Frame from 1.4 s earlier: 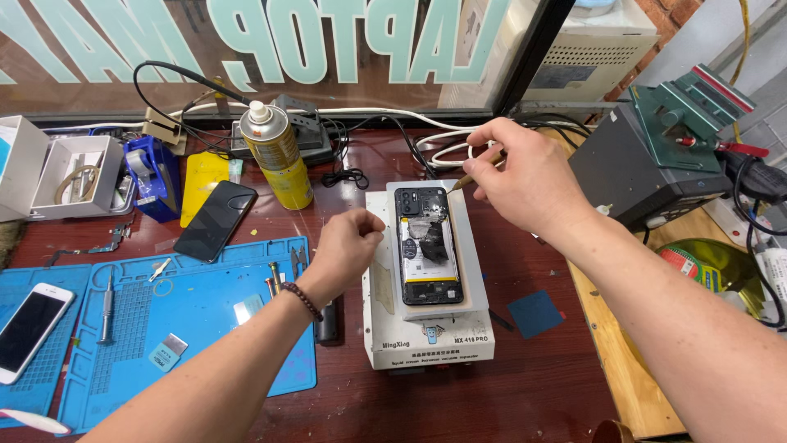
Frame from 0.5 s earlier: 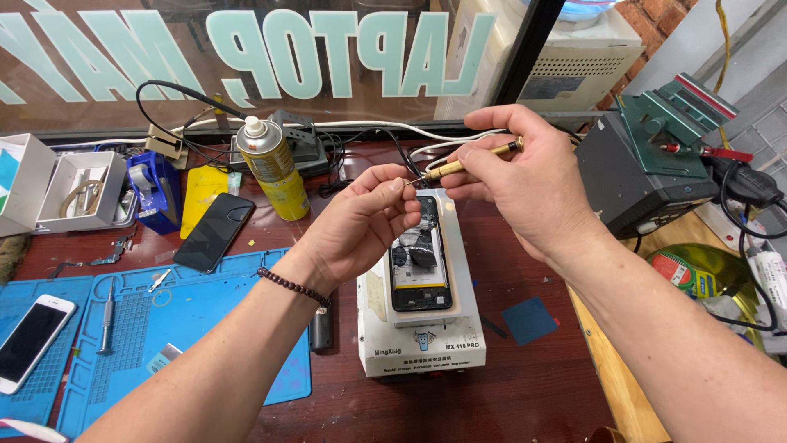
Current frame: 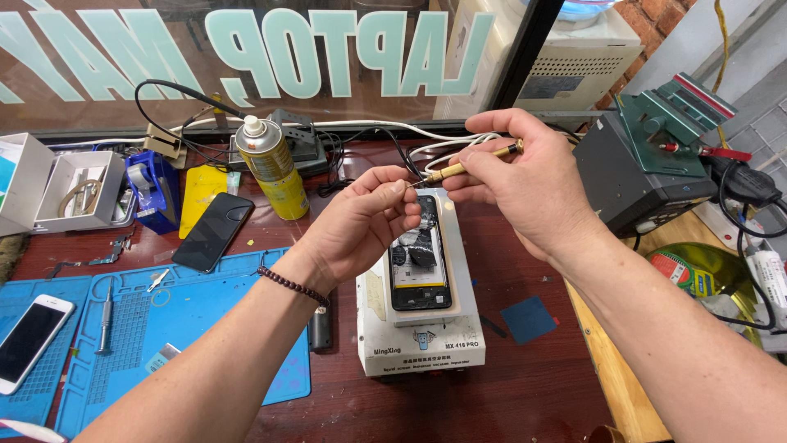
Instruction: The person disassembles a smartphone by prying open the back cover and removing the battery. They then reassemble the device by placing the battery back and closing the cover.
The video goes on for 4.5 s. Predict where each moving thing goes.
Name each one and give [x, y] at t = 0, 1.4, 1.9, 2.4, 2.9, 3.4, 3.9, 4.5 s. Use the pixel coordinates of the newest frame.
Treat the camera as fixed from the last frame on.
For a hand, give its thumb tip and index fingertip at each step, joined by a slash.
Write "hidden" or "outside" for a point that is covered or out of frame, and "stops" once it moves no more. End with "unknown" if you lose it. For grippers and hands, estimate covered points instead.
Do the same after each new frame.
gold precision screwdriver: [470, 164] [443, 182] [445, 181] [447, 182] [458, 186] stops
left hand: [396, 182]/[403, 177] [402, 230]/[422, 205] [367, 208]/[378, 178] [377, 262]/[381, 252] [371, 237]/[377, 234] [391, 259]/[395, 246] [392, 246]/[393, 248] [388, 246]/[393, 242]
right hand: [466, 150]/[464, 129] [446, 186]/[424, 171] [443, 189]/[433, 171] [442, 189]/[429, 166] [448, 186]/[451, 169] [461, 192]/[445, 173] [446, 183]/[436, 170] [454, 191]/[443, 175]

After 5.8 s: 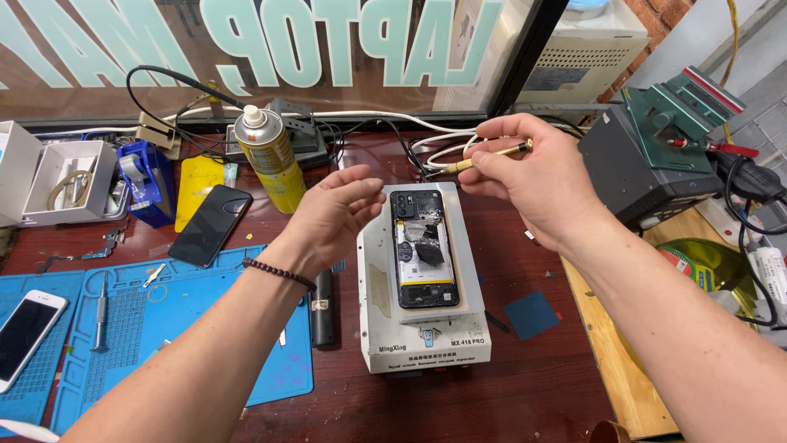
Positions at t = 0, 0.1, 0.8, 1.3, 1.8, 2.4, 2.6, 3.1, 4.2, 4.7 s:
gold precision screwdriver: [480, 159] [476, 149] [466, 156] [456, 145] [448, 149] [451, 159] [451, 160] [451, 163] [457, 166] [457, 165]
left hand: [371, 182]/[366, 169] [380, 175]/[383, 164] [395, 174]/[402, 169] [414, 171]/[416, 164] [415, 191]/[416, 155] [410, 194]/[418, 155] [411, 195]/[421, 156] [410, 195]/[422, 156] [396, 193]/[408, 176] [402, 187]/[411, 177]
right hand: [476, 151]/[476, 133] [473, 143]/[472, 121] [461, 155]/[457, 129] [450, 141]/[446, 121] [442, 148]/[438, 136] [443, 159]/[441, 146] [442, 159]/[440, 145] [444, 161]/[439, 144] [452, 165]/[448, 148] [449, 165]/[445, 148]

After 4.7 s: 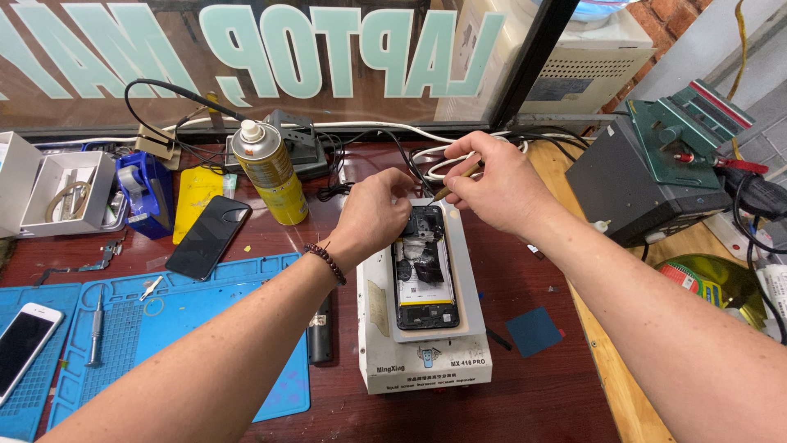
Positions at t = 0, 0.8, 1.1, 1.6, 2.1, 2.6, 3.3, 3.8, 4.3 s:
gold precision screwdriver: [459, 177] [458, 180] [443, 178] [440, 178] [444, 183] [439, 180] [461, 168] [457, 176] [455, 167]
left hand: [403, 198]/[412, 188] [417, 202]/[413, 191] [416, 206]/[411, 192] [359, 196]/[365, 192] [366, 246]/[375, 240] [383, 264]/[377, 259] [379, 262]/[373, 264] [362, 261]/[361, 254] [373, 196]/[369, 186]
right hand: [450, 177]/[447, 160] [451, 180]/[447, 162] [440, 180]/[438, 167] [434, 176]/[443, 163] [448, 179]/[446, 166] [435, 172]/[432, 160] [455, 163]/[456, 148] [455, 168]/[456, 156] [451, 154]/[449, 138]

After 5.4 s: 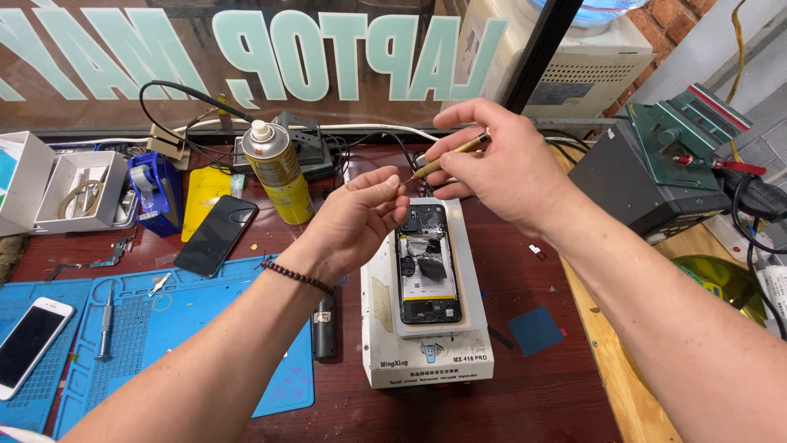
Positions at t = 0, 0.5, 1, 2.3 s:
gold precision screwdriver: [448, 156] [435, 168] [430, 174] [431, 174]
left hand: [390, 178]/[394, 172] [400, 203]/[421, 167] [401, 204]/[419, 180] [388, 256]/[386, 254]
right hand: [444, 153]/[437, 124] [436, 170]/[421, 154] [435, 173]/[416, 155] [429, 173]/[423, 155]

